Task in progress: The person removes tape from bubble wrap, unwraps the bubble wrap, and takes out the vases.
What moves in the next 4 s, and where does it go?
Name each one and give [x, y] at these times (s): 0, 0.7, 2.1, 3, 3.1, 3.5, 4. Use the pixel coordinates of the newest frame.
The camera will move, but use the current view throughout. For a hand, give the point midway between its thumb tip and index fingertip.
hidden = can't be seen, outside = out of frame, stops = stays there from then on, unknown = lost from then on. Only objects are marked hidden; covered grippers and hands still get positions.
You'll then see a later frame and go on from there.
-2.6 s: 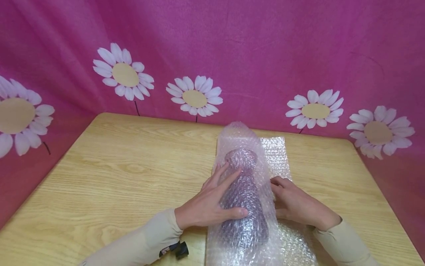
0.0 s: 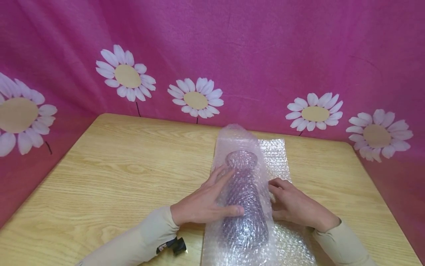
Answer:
left hand: [241, 183] [239, 182] [256, 183] [267, 185] unknown

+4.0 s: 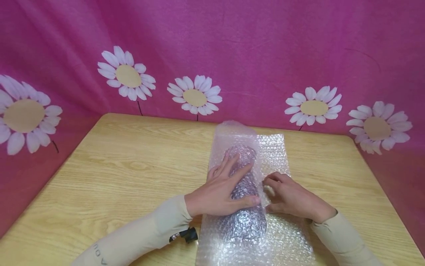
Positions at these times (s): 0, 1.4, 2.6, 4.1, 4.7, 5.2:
clear bubble wrap sheet: [250, 199] [247, 198] hidden hidden [239, 195] [238, 195]
left hand: [256, 177] [245, 177] unknown

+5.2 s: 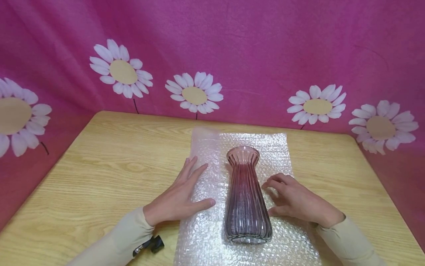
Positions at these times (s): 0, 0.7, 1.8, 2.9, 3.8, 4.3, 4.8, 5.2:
left hand: [213, 180] [208, 177] [201, 172] [199, 171] [204, 169] [201, 170] [194, 169] [190, 168]

